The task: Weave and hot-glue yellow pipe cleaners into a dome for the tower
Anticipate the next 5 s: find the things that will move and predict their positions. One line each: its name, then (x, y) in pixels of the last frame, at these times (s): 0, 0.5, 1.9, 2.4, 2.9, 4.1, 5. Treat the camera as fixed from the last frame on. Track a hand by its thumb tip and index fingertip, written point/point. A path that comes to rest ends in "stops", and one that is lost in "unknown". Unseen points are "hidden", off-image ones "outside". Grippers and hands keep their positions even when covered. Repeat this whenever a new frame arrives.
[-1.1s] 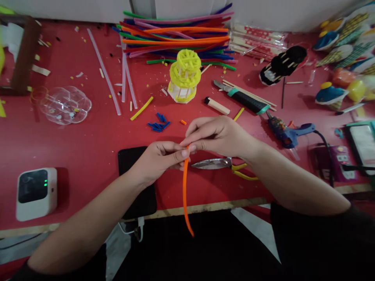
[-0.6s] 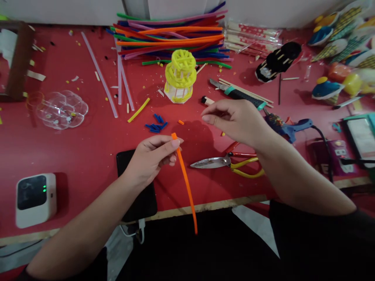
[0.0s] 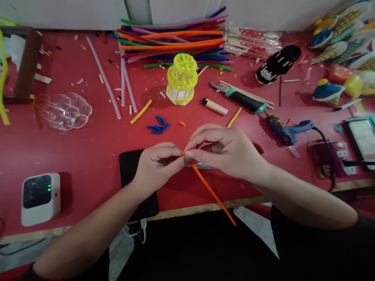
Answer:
long orange pipe cleaner: (211, 190) (212, 176) (208, 80) (227, 86) (228, 103) (191, 120) (192, 122)
left hand: (192, 158)/(193, 163) (192, 160)/(190, 156) (191, 154)/(187, 160) (197, 164)/(192, 169) (189, 153)/(193, 148) (196, 157)/(196, 162) (198, 157)/(194, 163)
right hand: (186, 155)/(187, 155) (196, 133)/(200, 138) (186, 152)/(188, 156) (189, 164)/(194, 163) (197, 145)/(202, 149) (194, 156)/(193, 159) (191, 161)/(194, 160)

